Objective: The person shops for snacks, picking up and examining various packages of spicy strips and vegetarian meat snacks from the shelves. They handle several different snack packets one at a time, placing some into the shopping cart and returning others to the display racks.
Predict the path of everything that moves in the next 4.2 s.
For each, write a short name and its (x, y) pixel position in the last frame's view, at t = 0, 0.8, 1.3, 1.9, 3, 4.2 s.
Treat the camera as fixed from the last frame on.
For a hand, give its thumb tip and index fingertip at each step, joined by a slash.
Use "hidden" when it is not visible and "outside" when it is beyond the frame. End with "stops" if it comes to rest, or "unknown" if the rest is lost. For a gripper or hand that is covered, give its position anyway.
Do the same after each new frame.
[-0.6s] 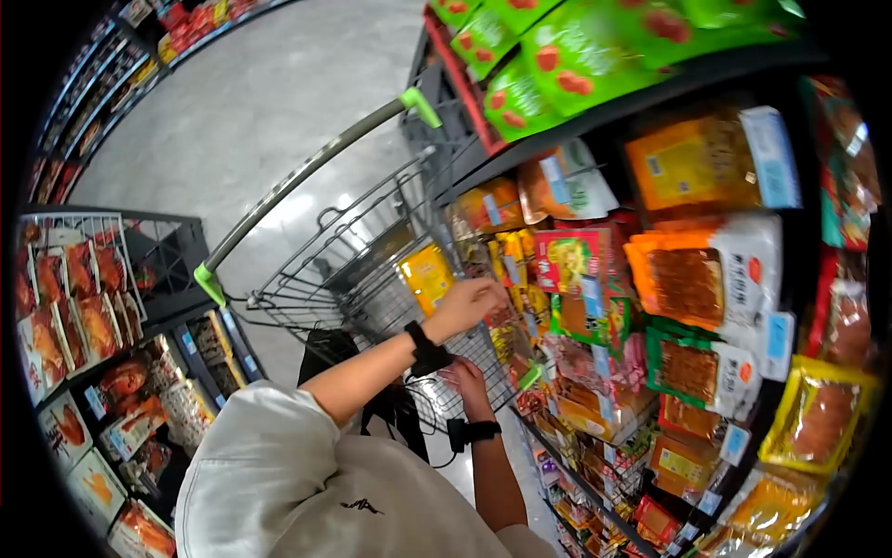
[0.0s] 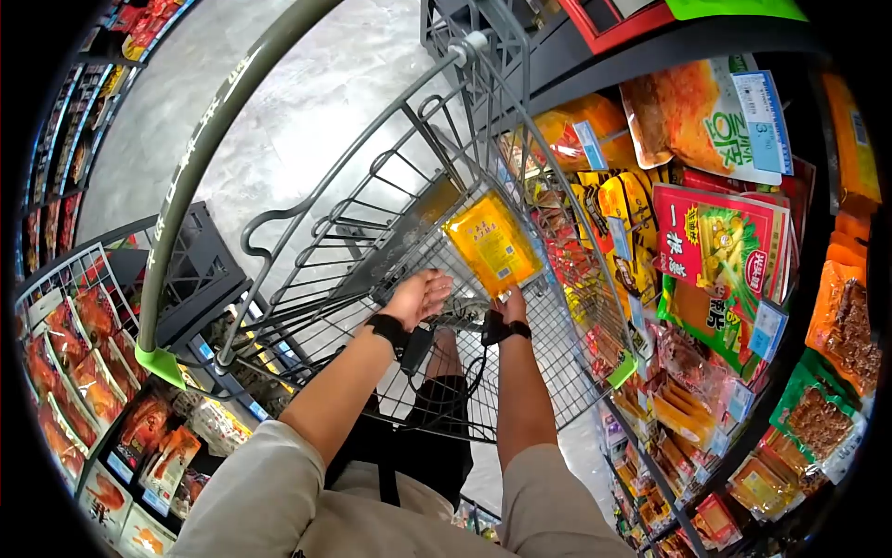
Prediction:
left hand: (429, 272)/(443, 275) (434, 262)/(441, 265) (452, 235)/(449, 237) (443, 227)/(441, 235) unknown
right hand: (507, 284)/(505, 283) (500, 292)/(500, 293) (490, 298)/(496, 294) (446, 436)/(456, 414) outside unknown

